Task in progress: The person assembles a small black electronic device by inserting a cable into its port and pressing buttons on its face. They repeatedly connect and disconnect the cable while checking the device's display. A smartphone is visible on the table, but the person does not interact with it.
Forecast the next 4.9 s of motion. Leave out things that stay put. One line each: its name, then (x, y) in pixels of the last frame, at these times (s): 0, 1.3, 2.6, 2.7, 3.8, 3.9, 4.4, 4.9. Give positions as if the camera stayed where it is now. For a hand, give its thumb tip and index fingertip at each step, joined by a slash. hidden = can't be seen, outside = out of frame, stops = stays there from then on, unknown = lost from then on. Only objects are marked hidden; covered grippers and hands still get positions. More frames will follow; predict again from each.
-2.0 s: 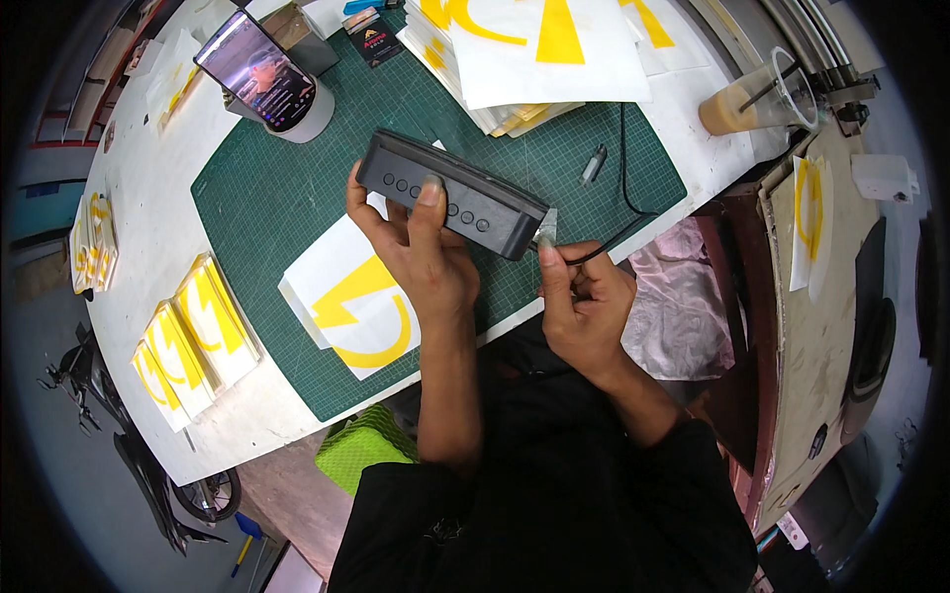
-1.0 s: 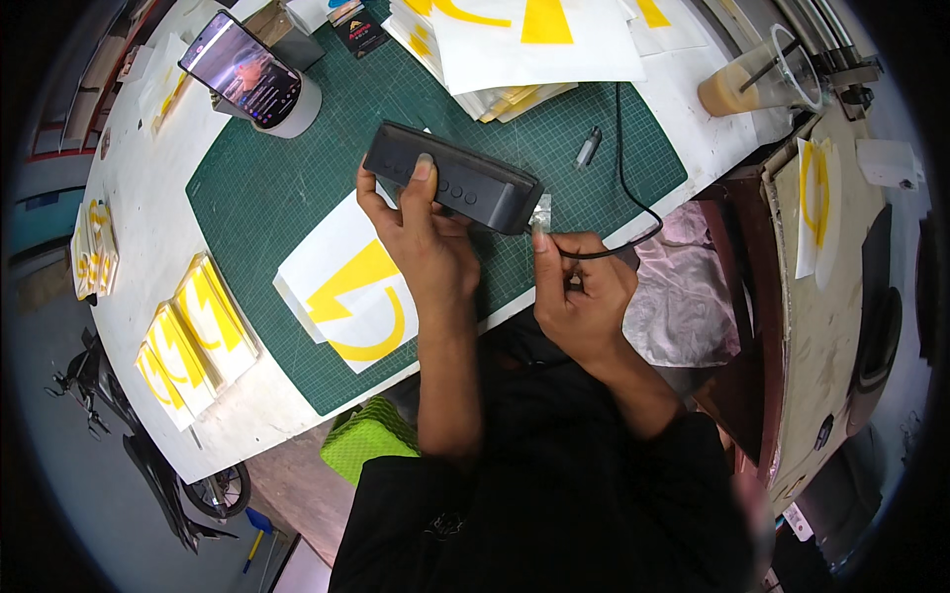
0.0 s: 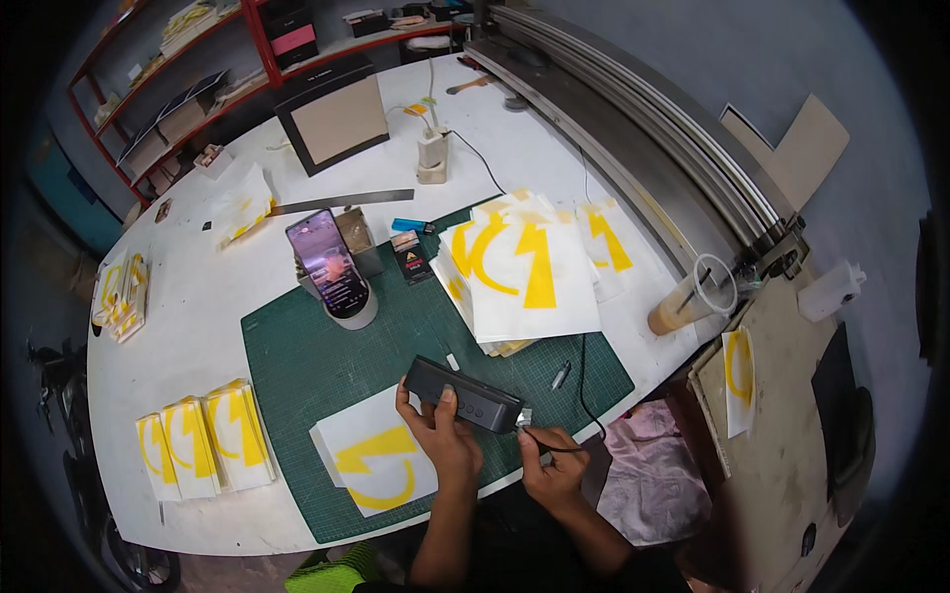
black charging cable: (582, 391) (569, 383) (562, 388) stops
left hand: (445, 391)/(406, 376) (459, 390)/(412, 371) (446, 380)/(405, 351) (446, 381)/(404, 352) (431, 380)/(398, 358) stops
right hand: (522, 434)/(524, 428) (534, 434)/(540, 425) (508, 442)/(512, 436) stops

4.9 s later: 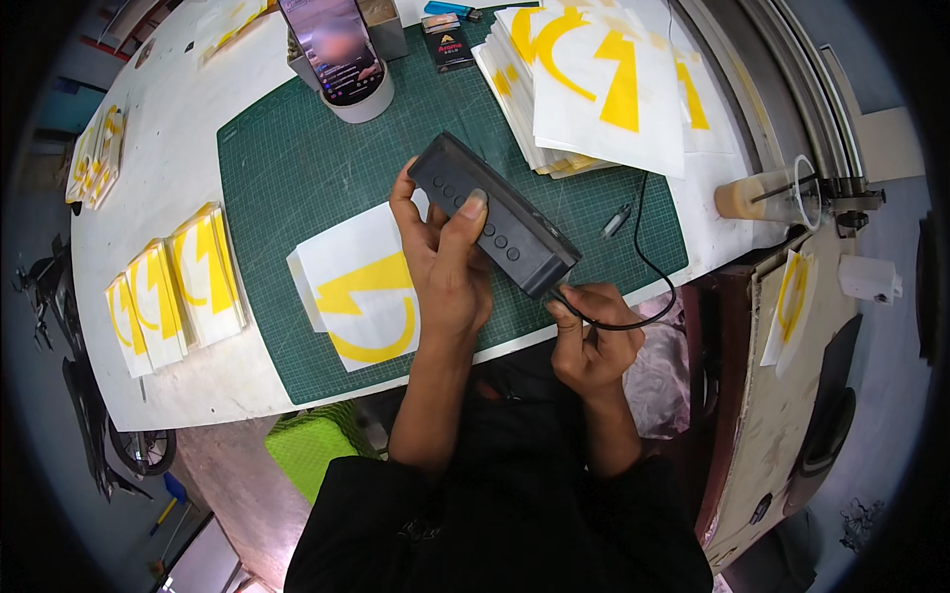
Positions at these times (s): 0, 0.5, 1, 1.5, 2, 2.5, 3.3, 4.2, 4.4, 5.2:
black digital clock speaker: (494, 215) (495, 211) (495, 210) (495, 209) (492, 208) (492, 209) (496, 211) (497, 213) (497, 213) (530, 209)
black charging cable: (635, 240) (630, 237) (628, 239) (626, 244) (624, 247) (623, 247) (622, 252) (619, 255) stops
left hand: (475, 203)/(424, 159) (480, 197)/(424, 153) (479, 194)/(419, 151) (479, 194)/(421, 153) (477, 191)/(419, 153) (479, 194)/(421, 150) (479, 191)/(433, 152) (483, 196)/(438, 153) (486, 197)/(435, 148) (533, 192)/(454, 126)
right hand: (553, 295)/(566, 289) (546, 298)/(563, 289) (548, 295)/(563, 289) (549, 293)/(561, 284) (543, 290)/(557, 282) (542, 295)/(552, 284) (534, 300)/(548, 288) (525, 309)/(539, 296) (514, 336)/(528, 321) (586, 329)/(638, 281)

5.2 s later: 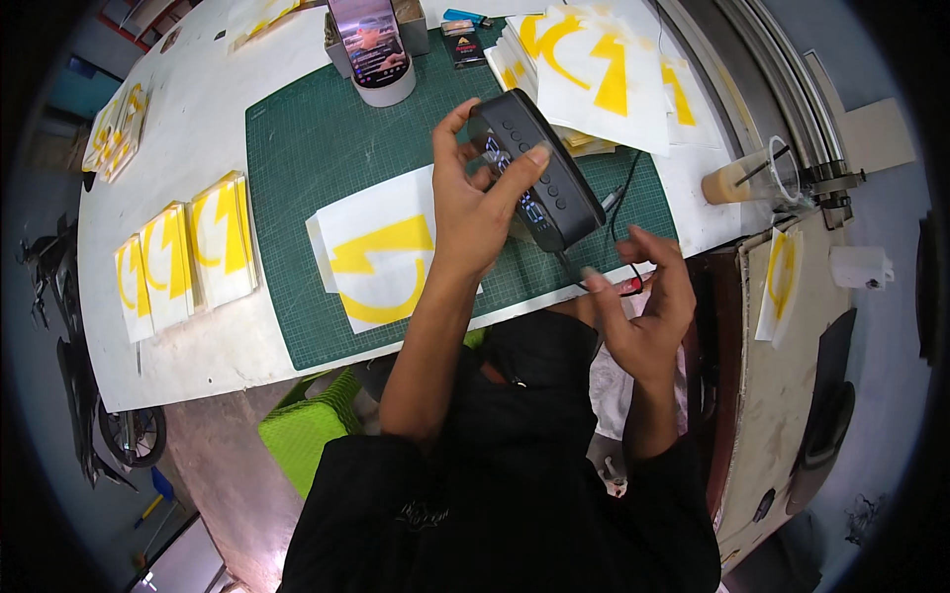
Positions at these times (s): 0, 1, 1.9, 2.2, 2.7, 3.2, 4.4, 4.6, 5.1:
black digital clock speaker: (536, 169) (563, 165) (600, 163) (599, 160) stops
black charging cable: (615, 215) (627, 172) (623, 265) stops
left hand: (539, 150)/(473, 101) (582, 152)/(512, 96) (447, 61)/(397, 19) (427, 21)/outside (422, 54)/(377, 15) (397, 97)/(368, 85) (396, 45)/(357, 10) (395, 45)/(355, 10) (386, 81)/(339, 45)
right hand: (586, 278)/(631, 230) (588, 284)/(645, 208) (632, 220)/(642, 190) stops

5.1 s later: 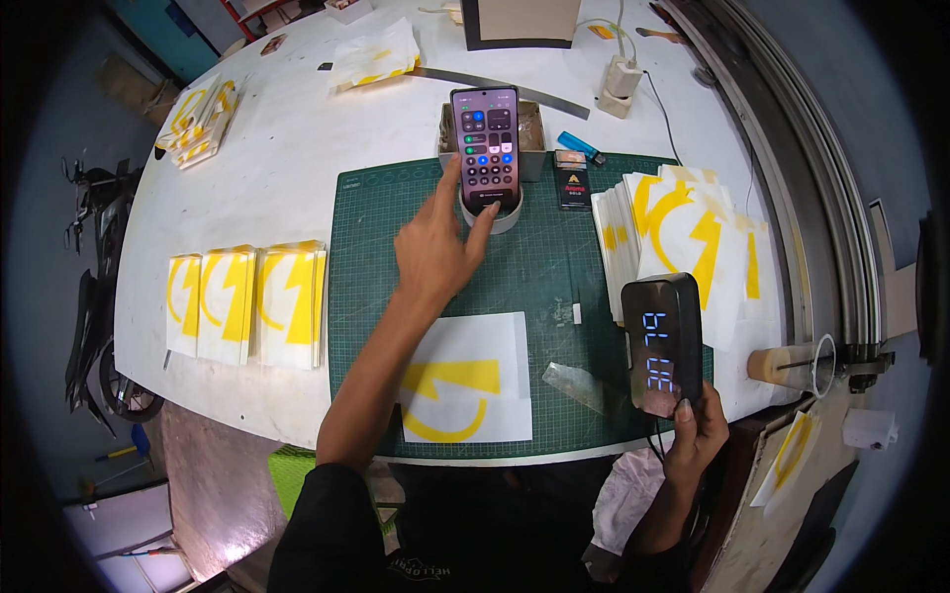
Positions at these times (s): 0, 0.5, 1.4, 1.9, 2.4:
black digital clock speaker: (662, 344) (676, 351) (667, 344) (683, 342) (805, 257)
black charging cable: (656, 445) (664, 449) (663, 446) (671, 446) (771, 382)
left hand: (491, 210)/(453, 156) (493, 230)/(482, 189) (479, 217)/(479, 197) (480, 215)/(480, 169) (474, 217)/(474, 171)
right hand: (681, 405)/(693, 373) (693, 415)/(703, 383) (684, 407)/(699, 375) (696, 404)/(711, 372) (811, 315)/(816, 298)

